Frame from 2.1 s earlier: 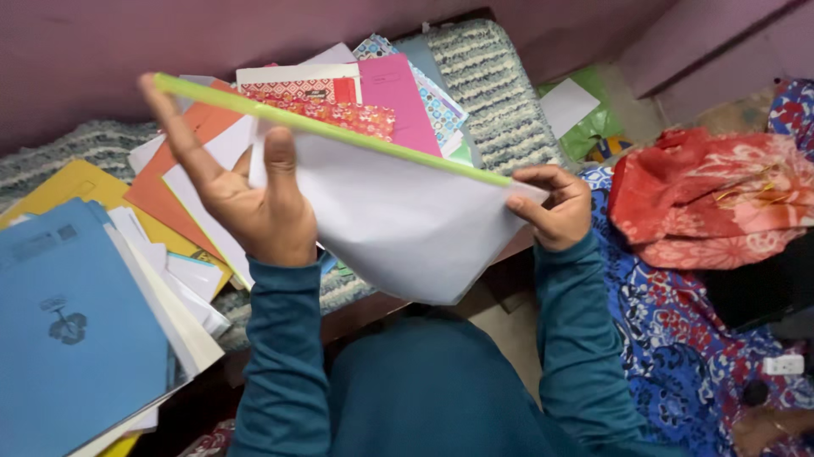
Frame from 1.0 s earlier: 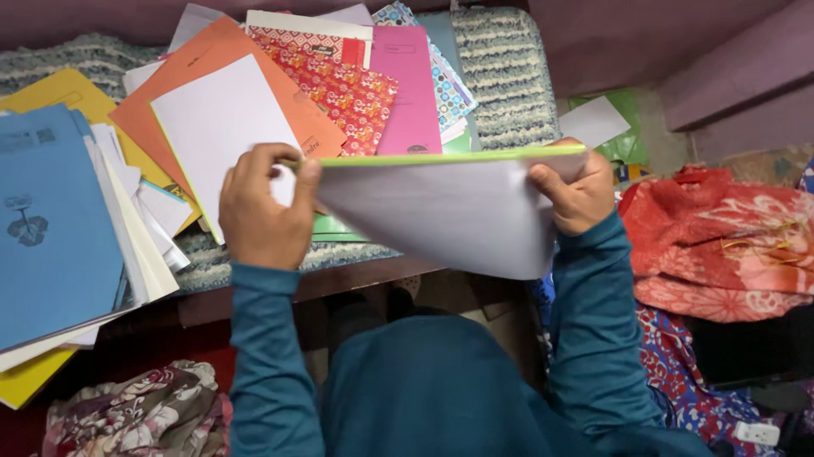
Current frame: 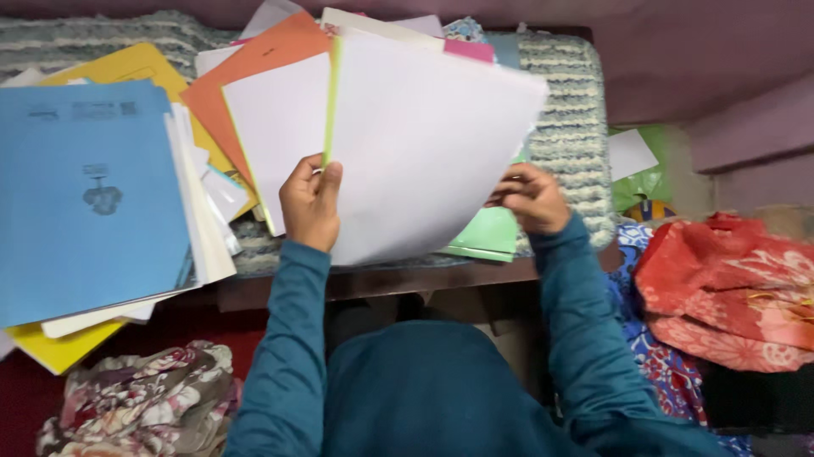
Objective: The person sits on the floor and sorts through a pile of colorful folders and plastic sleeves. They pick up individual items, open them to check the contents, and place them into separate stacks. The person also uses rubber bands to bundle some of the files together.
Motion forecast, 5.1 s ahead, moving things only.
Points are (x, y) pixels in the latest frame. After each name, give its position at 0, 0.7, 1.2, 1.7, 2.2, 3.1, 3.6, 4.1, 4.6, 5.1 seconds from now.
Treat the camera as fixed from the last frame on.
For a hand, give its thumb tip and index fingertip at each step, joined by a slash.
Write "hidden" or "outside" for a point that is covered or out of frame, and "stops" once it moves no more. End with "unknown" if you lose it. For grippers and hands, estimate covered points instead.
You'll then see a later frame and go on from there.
clear folder with lime-green spine: (420, 146) (350, 136) (390, 187) stops
light blue paper folder with tree logo: (92, 201) (92, 201) (113, 192) (140, 185) (190, 167) (261, 116) (290, 117) (322, 105) (330, 109) (323, 110)
cream folder: (211, 248) (211, 248) (211, 248) (40, 191) (110, 176) (153, 151) (194, 167) stops
left hand: (338, 164)/(337, 166) (185, 181)/(155, 164) (87, 246)/outside (113, 233)/(72, 220) (179, 217)/(134, 197) (202, 187)/(197, 150) (223, 170)/(225, 125) (259, 150)/(249, 119) (282, 179)/(267, 149) (343, 212)/(332, 166)
right hand: (509, 200)/(499, 175) (354, 165)/(369, 136) (223, 237)/(245, 203) (235, 211)/(243, 174) (269, 179)/(286, 156) (323, 170)/(327, 155) (351, 174)/(345, 161) (389, 159)/(407, 128) (378, 166)/(393, 142) (426, 191)/(442, 176)

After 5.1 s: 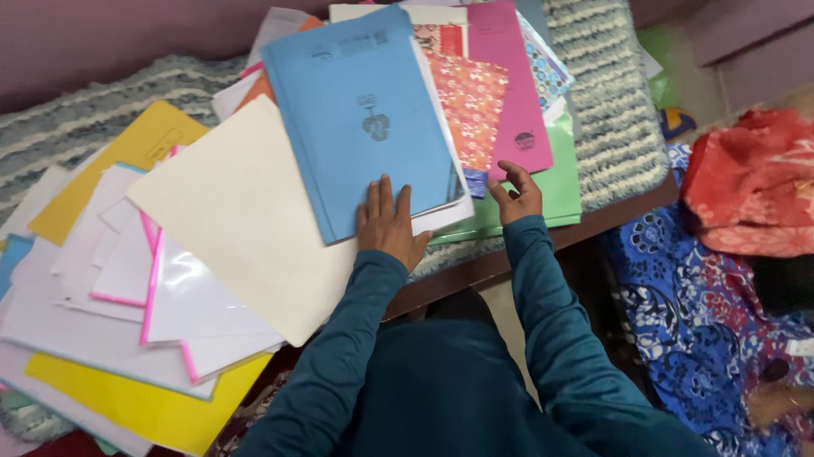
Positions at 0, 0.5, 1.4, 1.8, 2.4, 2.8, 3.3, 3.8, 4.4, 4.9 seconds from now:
blue circle-patterned folder: (547, 70) (547, 70) (547, 70) (547, 70) (563, 78) (591, 134) (624, 146) (683, 115) (438, 109) (409, 135)
stack of white plastic sleeves: hidden hidden (555, 122) (558, 123) (562, 124) (563, 214) (595, 223) (584, 137) (358, 134) (301, 188)
left hand: (427, 234)/(404, 189) (496, 208)/(483, 163) (538, 155)/(551, 130) (529, 161)/(535, 126) (535, 161)/(536, 124) (534, 177)/(536, 145) (594, 188)/(569, 192) (615, 163)/(608, 149) (414, 162)/(397, 153) (305, 217)/(281, 197)
right hand: (491, 185)/(502, 166) (554, 171)/(573, 151) (565, 130)/(553, 132) (550, 115)/(548, 120) (544, 128)/(549, 116) (619, 169)/(618, 165) (644, 185)/(665, 174) (685, 190)/(694, 159) (490, 176)/(481, 161) (449, 192)/(445, 191)

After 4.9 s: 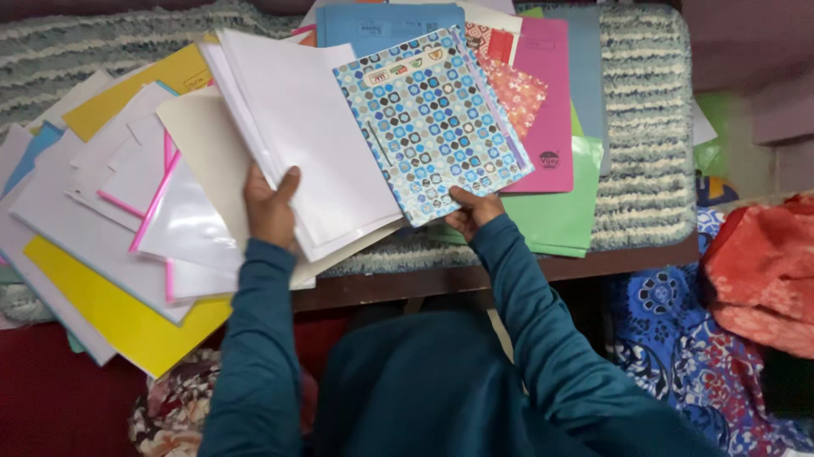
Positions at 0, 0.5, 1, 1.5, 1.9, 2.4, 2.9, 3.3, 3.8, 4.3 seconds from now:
blue circle-patterned folder: (432, 124) (493, 164) (476, 92) stops
stack of white plastic sleeves: (305, 142) (398, 119) (390, 147) (404, 130) stops
grey-blue plastic folder: (585, 74) (585, 74) (585, 74) (585, 74) (585, 74) (585, 74) (600, 82) (617, 82) (628, 102) (614, 85)
left hand: (298, 168)/(281, 144) (337, 152)/(337, 129) (352, 181)/(311, 152) (492, 193)/(478, 140) (568, 206)/(556, 150) (565, 191)/(548, 141) (567, 184)/(539, 152) (562, 186)/(539, 156) (551, 164)/(542, 142) (351, 170)/(337, 152)
right hand: (456, 189)/(453, 187) (480, 175)/(447, 179) (500, 199)/(487, 197) (585, 206)/(611, 197) (589, 210)/(588, 208) (596, 180)/(612, 171) (589, 143)/(585, 136) (613, 153)/(600, 150) (635, 150)/(650, 136) (435, 128)/(434, 102)

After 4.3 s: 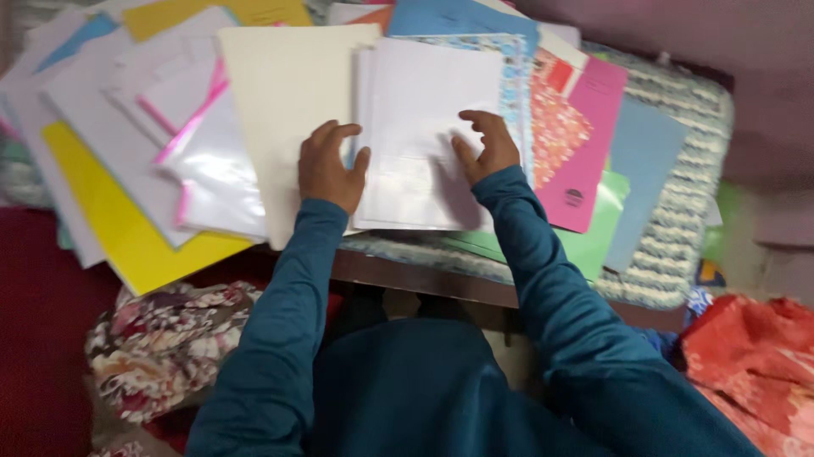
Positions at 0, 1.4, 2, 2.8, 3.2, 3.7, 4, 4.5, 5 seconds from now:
clear folder with pink spine: hidden (216, 94) (93, 110) outside (265, 119) (450, 165) (463, 149) (513, 124) (510, 134)
lined-paper folder with blue spine: hidden (58, 37) outside outside outside (347, 70) (378, 100) (435, 83) (462, 79)
clear sleeve with white paper: hidden hidden hidden hidden (329, 254) (463, 262) (476, 250) (477, 230) (474, 225)
blue plastic slide bar: hidden hidden (74, 176) hidden hidden (379, 163) (399, 163) (415, 107) (415, 107)
left hand: (364, 153)/(356, 130) (203, 109)/(201, 111) (22, 98)/(21, 101) outside (114, 74)/(120, 48) (382, 137)/(377, 120) (383, 149)/(374, 133) (419, 137)/(406, 103) (455, 134)/(447, 127)
right hand: (458, 140)/(465, 115) (199, 206)/(204, 136) (215, 185)/(219, 137) (135, 122)/(136, 64) (344, 139)/(361, 89) (495, 185)/(504, 168) (523, 174)/(534, 160) (552, 168)/(558, 152) (547, 181)/(555, 172)

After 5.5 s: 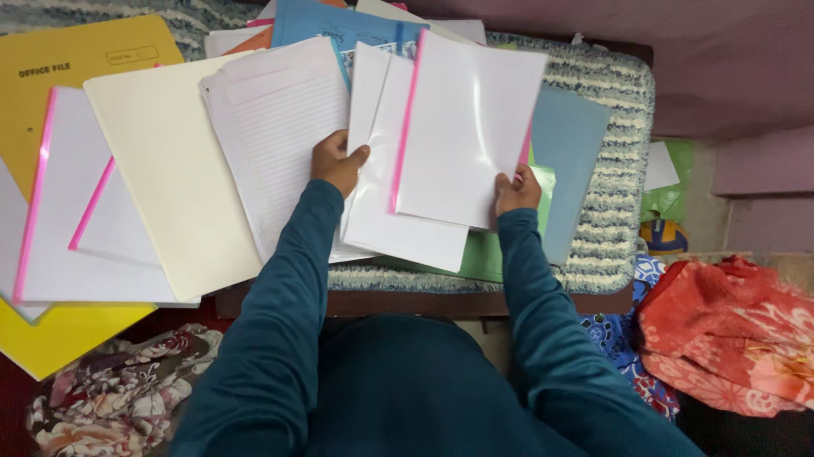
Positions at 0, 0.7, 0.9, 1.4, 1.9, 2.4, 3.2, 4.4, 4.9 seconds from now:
clear folder with pink spine: (468, 129) (520, 178) (567, 203) stops
clear sleeve with white paper: (394, 209) (372, 153) (373, 156) (375, 156) (394, 169) (404, 193) (449, 198) (555, 347) (556, 310)
clear sleeve with white paper: (365, 95) (290, 93) (292, 100) (274, 146) (182, 167) (169, 144) stops
blue plastic slide bar: (308, 120) (308, 120) (308, 120) (308, 120) (308, 120) (298, 94) (400, 89) (743, 336) (769, 341)
left hand: (369, 146)/(363, 135) (305, 148)/(294, 145) (308, 151)/(298, 147) (253, 146)/(238, 137) (130, 169)/(100, 154) (281, 170)/(265, 152) (402, 208)/(398, 167) (581, 323)/(582, 273) (545, 243)/(526, 234)
right hand: (497, 169)/(506, 159) (545, 200)/(564, 184) (468, 188)/(479, 179) (418, 201)/(441, 181) (428, 216)/(467, 212) (436, 242)/(444, 232) (454, 265)/(473, 247) (653, 295)/(642, 300) (711, 289)/(677, 293)

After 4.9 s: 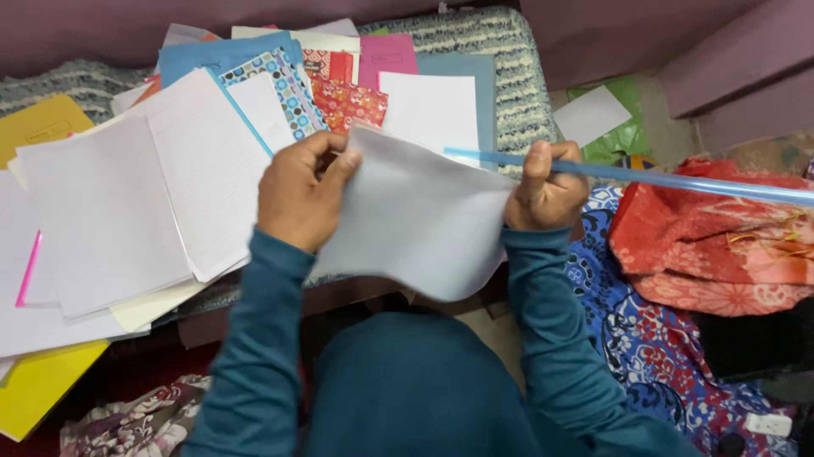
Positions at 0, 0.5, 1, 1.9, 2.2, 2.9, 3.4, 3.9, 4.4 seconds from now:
clear sleeve with white paper: (413, 218) (390, 225) (299, 254) (307, 193) (292, 211) (281, 286) (325, 268) (338, 228) (362, 244)
blue plastic slide bar: (642, 178) (573, 185) (447, 310) (448, 305) (448, 309) (370, 295) (531, 264) (633, 158) (687, 153)
left hand: (358, 156)/(352, 158) (387, 141)/(371, 150) (317, 146)/(316, 141) (231, 206)/(238, 159) (217, 204)/(224, 159) (337, 224)/(289, 196) (373, 213)/(367, 195) (472, 236)/(466, 222) (502, 227)/(494, 213)
right hand: (542, 144)/(536, 166) (498, 149)/(478, 155) (345, 222)/(358, 204) (374, 229)/(389, 200) (391, 216)/(392, 193) (323, 230)/(328, 225) (546, 245)/(459, 242) (560, 200)/(543, 181) (514, 210)/(511, 191)

